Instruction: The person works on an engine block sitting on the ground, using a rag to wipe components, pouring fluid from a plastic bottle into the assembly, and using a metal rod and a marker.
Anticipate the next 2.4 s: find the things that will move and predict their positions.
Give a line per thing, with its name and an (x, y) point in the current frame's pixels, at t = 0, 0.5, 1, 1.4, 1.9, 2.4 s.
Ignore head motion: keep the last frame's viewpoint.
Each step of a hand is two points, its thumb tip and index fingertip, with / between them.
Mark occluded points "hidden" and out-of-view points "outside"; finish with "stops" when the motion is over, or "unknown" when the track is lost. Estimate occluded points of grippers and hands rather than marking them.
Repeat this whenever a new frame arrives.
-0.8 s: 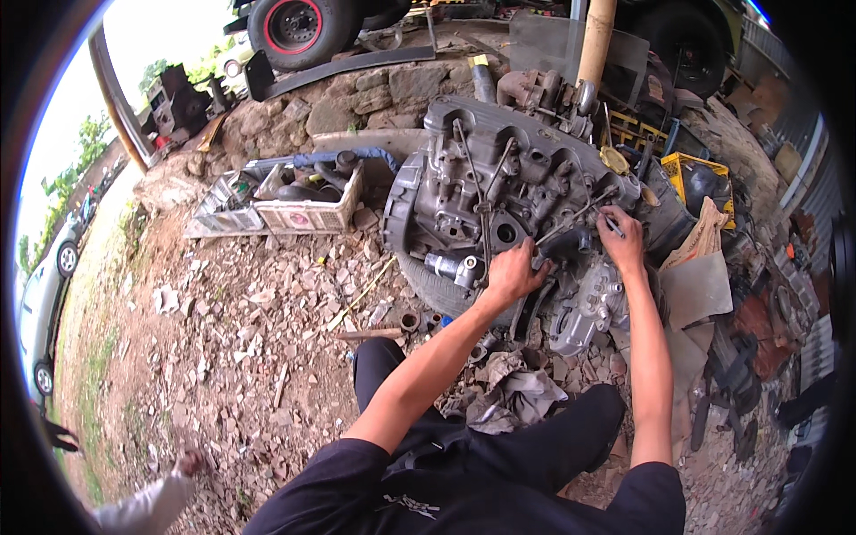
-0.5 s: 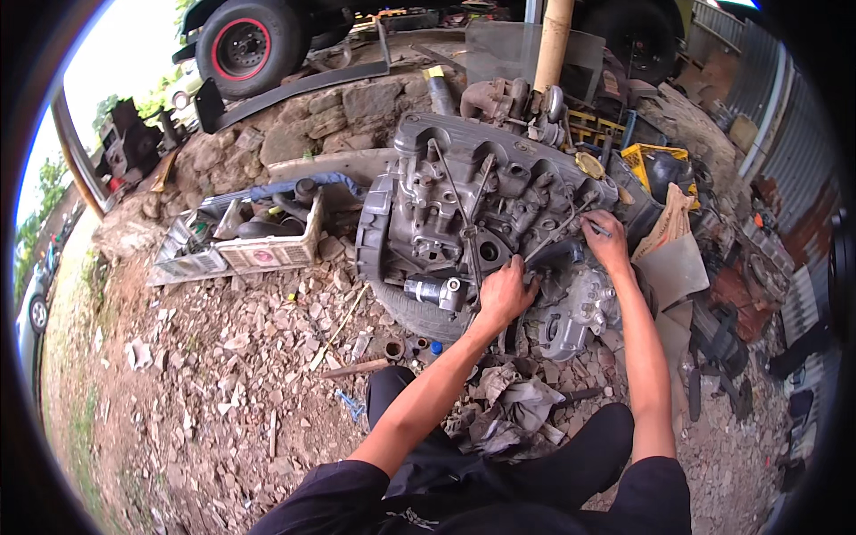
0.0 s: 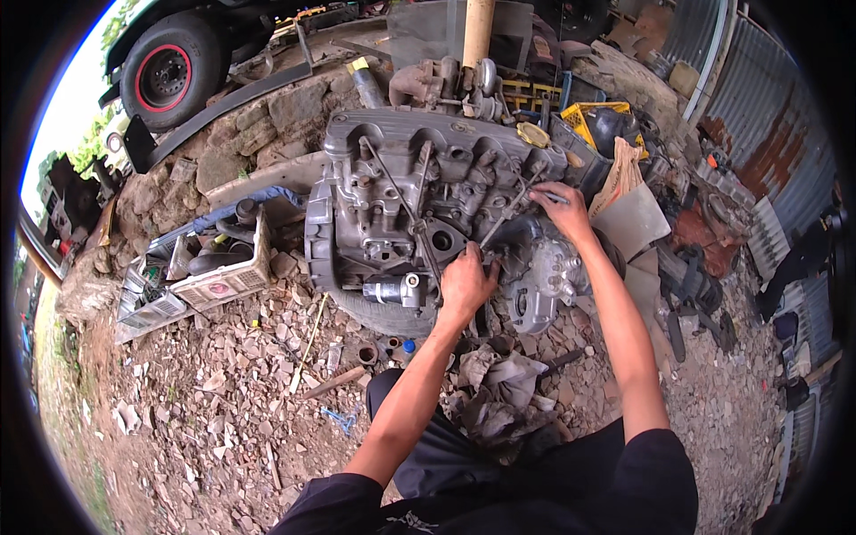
small gray marker: (554, 198) (544, 184) (547, 196) (545, 194) (540, 182) (546, 189)
left hand: (497, 260)/(474, 256) (488, 254)/(467, 256) (488, 239)/(468, 234) (495, 219)/(480, 214) (495, 218)/(487, 209) (496, 220)/(488, 207)

